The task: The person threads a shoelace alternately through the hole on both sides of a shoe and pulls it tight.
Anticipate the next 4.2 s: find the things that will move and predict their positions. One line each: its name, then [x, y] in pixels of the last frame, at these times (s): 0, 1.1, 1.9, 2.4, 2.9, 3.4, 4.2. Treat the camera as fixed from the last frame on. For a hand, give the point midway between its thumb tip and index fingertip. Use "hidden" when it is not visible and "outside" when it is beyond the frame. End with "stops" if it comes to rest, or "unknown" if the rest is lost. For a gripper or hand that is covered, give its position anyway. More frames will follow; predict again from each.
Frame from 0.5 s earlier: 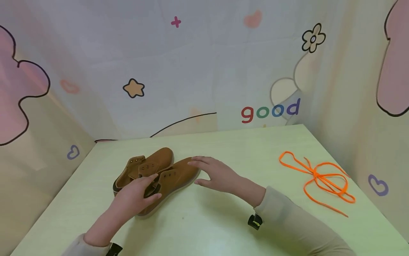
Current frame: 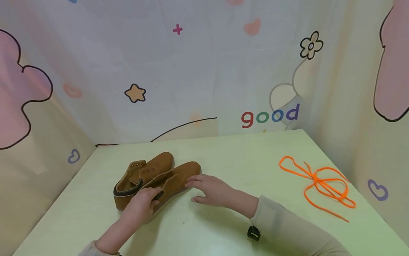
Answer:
brown leather shoe: [169, 188] [201, 176] [218, 173] stops
orange shoelace: [325, 188] [325, 188] [325, 188] [322, 185] [319, 183] [273, 195] [257, 198]
left hand: [166, 192] [192, 178] [210, 172] [220, 167] stops
right hand: [193, 189] [218, 186] [266, 185] unknown

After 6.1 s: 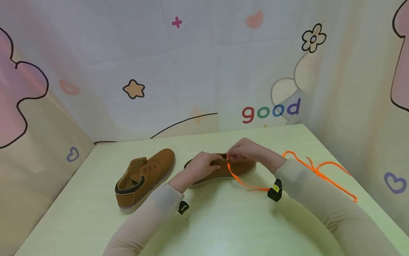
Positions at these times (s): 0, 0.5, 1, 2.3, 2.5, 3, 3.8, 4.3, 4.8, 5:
orange shoelace: [257, 188] [237, 175] [237, 151] [245, 167] [243, 169] [239, 173] [238, 172] [237, 170] [228, 160] [224, 158]
left hand: [223, 161] [222, 161] [221, 163] [217, 149] stops
right hand: [229, 153] [253, 111] [296, 75] [234, 149] [231, 155] [227, 154] [223, 152] [223, 149] [229, 117] [236, 101]

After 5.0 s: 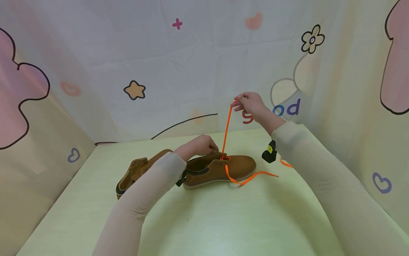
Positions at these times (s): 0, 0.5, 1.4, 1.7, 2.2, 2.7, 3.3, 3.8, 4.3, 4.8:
orange shoelace: [225, 158] [224, 152] [225, 151] [225, 150] [225, 150] [225, 149] [225, 151] [227, 165] [228, 169] [229, 172]
left hand: [218, 150] [218, 150] [219, 152] [219, 151] [216, 150] [213, 152] [214, 155] [217, 160] stops
right hand: [236, 101] [250, 78] [259, 72] [259, 75] [257, 83] [255, 96] [257, 113] [237, 156] [226, 167] [221, 165]

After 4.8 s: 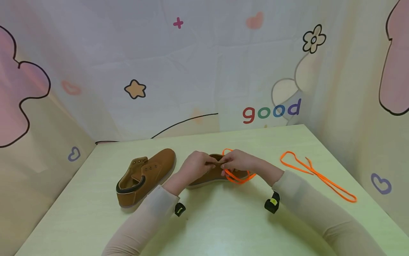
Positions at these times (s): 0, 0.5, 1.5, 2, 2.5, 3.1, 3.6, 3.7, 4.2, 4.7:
orange shoelace: [229, 172] [227, 170] [222, 166] [227, 164] stops
left hand: [218, 163] [218, 163] [218, 163] [213, 156] [213, 150] [217, 154] [216, 152] stops
right hand: [221, 165] [222, 157] [181, 119] [232, 147] unknown

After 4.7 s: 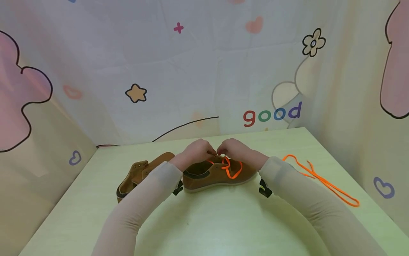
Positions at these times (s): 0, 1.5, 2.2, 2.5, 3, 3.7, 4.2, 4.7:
orange shoelace: [228, 167] [226, 162] [224, 159] [226, 161] [225, 162] [225, 166] [213, 164] [209, 162]
left hand: [216, 154] [215, 153] [216, 152] [217, 160] [215, 164] [215, 163] [211, 168] [212, 169]
right hand: [221, 152] [220, 138] [220, 118] [220, 126] [222, 153] [218, 160] [214, 166] [214, 162]

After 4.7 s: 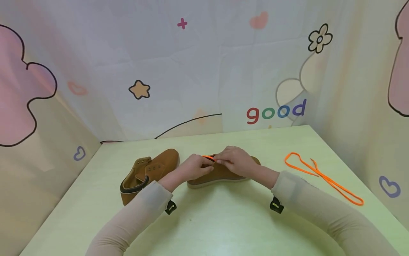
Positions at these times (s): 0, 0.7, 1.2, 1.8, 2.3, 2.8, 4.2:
orange shoelace: [212, 159] [225, 158] [224, 160] [223, 163] [223, 161] [225, 159] [224, 165]
left hand: [215, 166] [215, 166] [207, 158] [198, 161] [199, 159] [217, 155] [217, 154]
right hand: [217, 159] [223, 146] [218, 182] [209, 154] [209, 133] [230, 116] [224, 154]

